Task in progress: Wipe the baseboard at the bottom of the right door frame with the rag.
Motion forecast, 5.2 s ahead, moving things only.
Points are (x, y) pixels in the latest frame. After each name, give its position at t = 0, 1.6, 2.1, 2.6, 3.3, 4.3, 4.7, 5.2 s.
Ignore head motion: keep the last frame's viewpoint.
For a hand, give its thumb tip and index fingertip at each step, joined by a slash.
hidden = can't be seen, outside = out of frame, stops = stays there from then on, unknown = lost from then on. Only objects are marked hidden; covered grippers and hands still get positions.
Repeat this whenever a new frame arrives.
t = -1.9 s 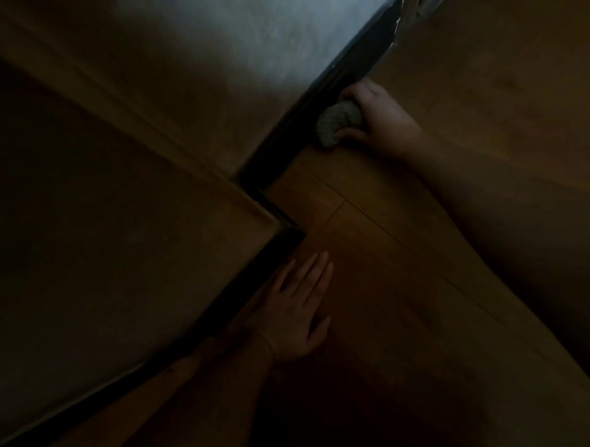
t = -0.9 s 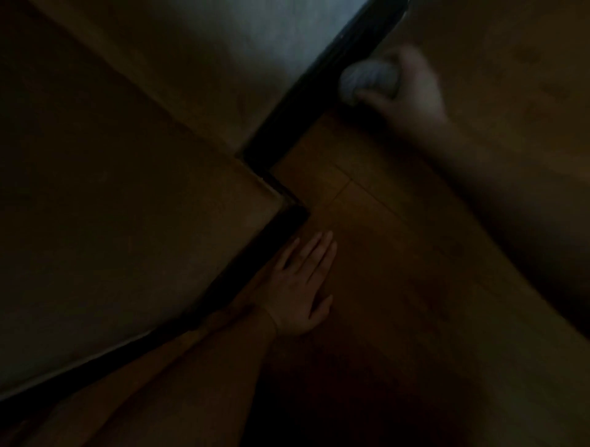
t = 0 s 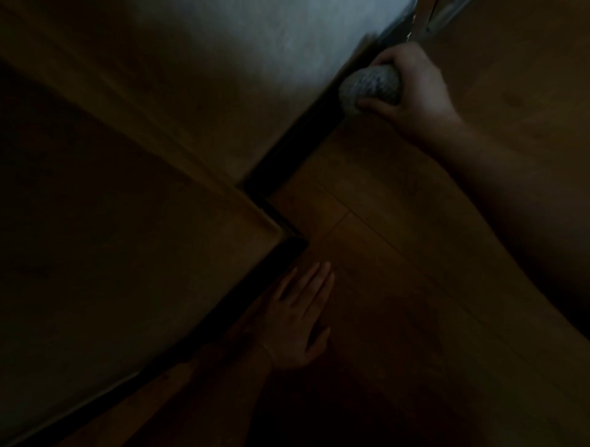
gray folded rag: (369, 88) (328, 108) (375, 128) (420, 146) (383, 291) (382, 297) hidden hidden
right hand: (363, 104)/(377, 69) (321, 123)/(335, 88) unknown

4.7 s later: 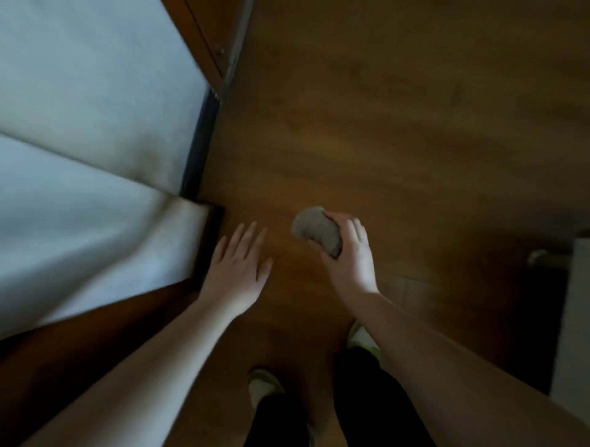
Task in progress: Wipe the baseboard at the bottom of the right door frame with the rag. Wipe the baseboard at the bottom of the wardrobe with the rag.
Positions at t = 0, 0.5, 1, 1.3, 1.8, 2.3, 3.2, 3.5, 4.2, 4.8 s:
gray folded rag: (317, 229) hidden hidden hidden hidden hidden hidden hidden outside outside

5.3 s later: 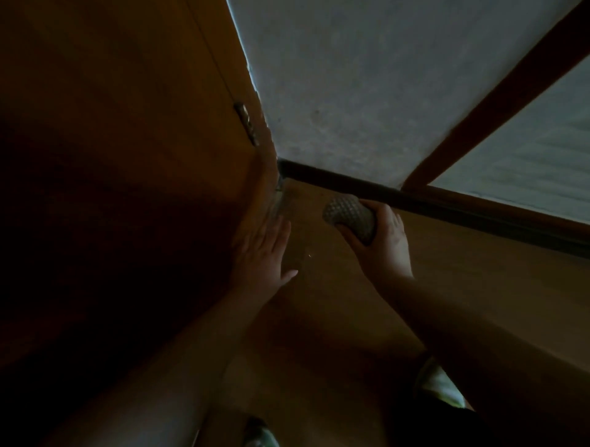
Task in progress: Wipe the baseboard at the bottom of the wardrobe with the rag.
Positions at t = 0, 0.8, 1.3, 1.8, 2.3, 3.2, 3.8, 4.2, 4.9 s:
gray folded rag: (349, 216) (288, 189) (290, 182) (367, 204) (394, 218) (293, 177) (401, 206) (408, 213) (289, 165)
left hand: (301, 268)/(288, 216) (301, 286)/(289, 234) (299, 286)/(289, 235) (304, 289)/(298, 230) (300, 290)/(304, 232) (296, 288)/(301, 235) (300, 290)/(304, 232) (299, 290)/(305, 232) (296, 287)/(303, 234)
right hand: (340, 229)/(360, 205) (286, 199)/(299, 183) (289, 189)/(305, 182) (364, 213)/(382, 203) (389, 223)/(407, 217) (289, 181)/(305, 179) (393, 211)/(411, 209) (401, 218)/(420, 214) (282, 169)/(298, 165)

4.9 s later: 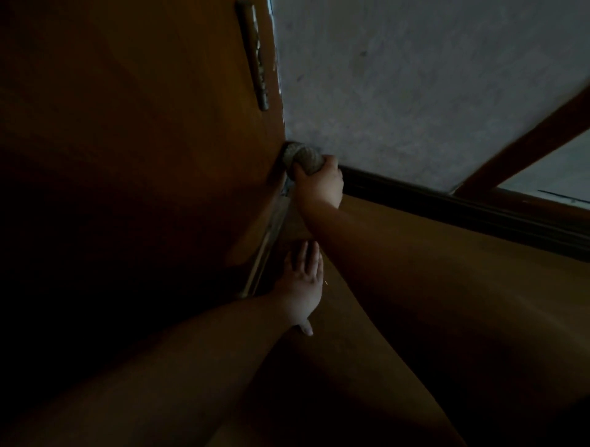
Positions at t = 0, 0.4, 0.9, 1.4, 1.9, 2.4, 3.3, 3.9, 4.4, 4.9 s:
gray folded rag: (303, 159) (389, 182) (525, 224) (458, 238) (470, 235) (557, 260) (449, 223) (510, 238) outside (469, 223)
left hand: (307, 327)/(316, 253) (310, 330)/(316, 250) (385, 331)/(391, 253) (386, 332)/(393, 255) stops
right hand: (295, 163)/(315, 160) (383, 188)/(403, 186) (516, 228)/(541, 226) (448, 247)/(471, 231) (464, 245)/(486, 228) (553, 268)/(584, 254) (444, 229)/(469, 219) (506, 243)/(531, 231) (589, 270)/outside (464, 230)/(489, 217)

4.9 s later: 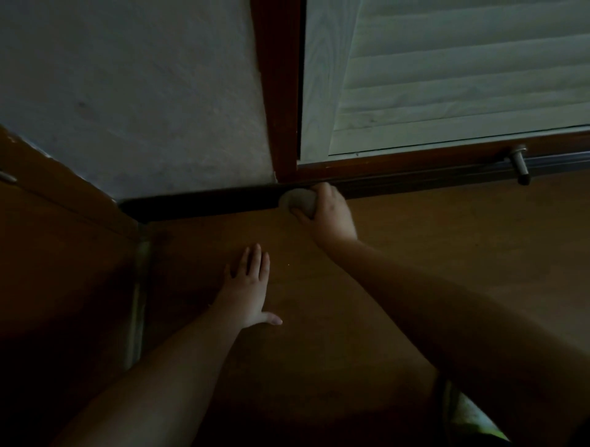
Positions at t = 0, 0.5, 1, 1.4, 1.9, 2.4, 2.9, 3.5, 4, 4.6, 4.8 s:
gray folded rag: (298, 201) (362, 180) (407, 173) (423, 172) (397, 199) (435, 193) (514, 200) (420, 203) (442, 191) (476, 194) (420, 187)
left hand: (280, 321)/(266, 253) (280, 321)/(265, 253) (276, 322)/(264, 254) (298, 316)/(286, 249) (386, 294)/(364, 234) (375, 288)/(363, 235) (393, 304)/(380, 240) (402, 298)/(386, 239) stops
right hand: (295, 208)/(312, 190) (360, 187)/(377, 171) (407, 179)/(426, 161) (418, 181)/(432, 167) (392, 206)/(407, 193) (431, 201)/(447, 187) (507, 206)/(526, 197) (418, 209)/(428, 198) (440, 198)/(452, 181) (470, 201)/(485, 193) (417, 196)/(428, 184)

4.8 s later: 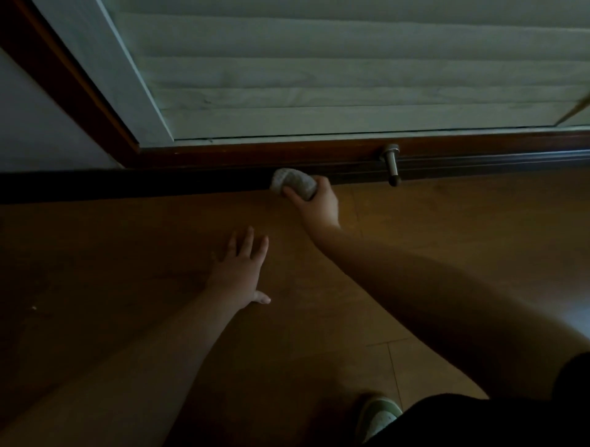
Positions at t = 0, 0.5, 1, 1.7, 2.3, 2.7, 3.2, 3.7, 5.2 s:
gray folded rag: (294, 182) (340, 178) (367, 179) (360, 196) (328, 167) (366, 168) (381, 215) (392, 217) outside
left hand: (269, 299)/(266, 234) (268, 299)/(265, 234) (268, 299)/(266, 235) (267, 301)/(265, 236) (267, 301)/(266, 235) (267, 300)/(266, 234) (302, 289)/(296, 224) (318, 296)/(320, 230) unknown
right hand: (288, 192)/(305, 180) (332, 183)/(349, 176) (359, 184)/(375, 178) (351, 201)/(367, 197) (324, 175)/(342, 162) (359, 177)/(380, 162) (371, 222)/(389, 212) (381, 222)/(400, 212) outside

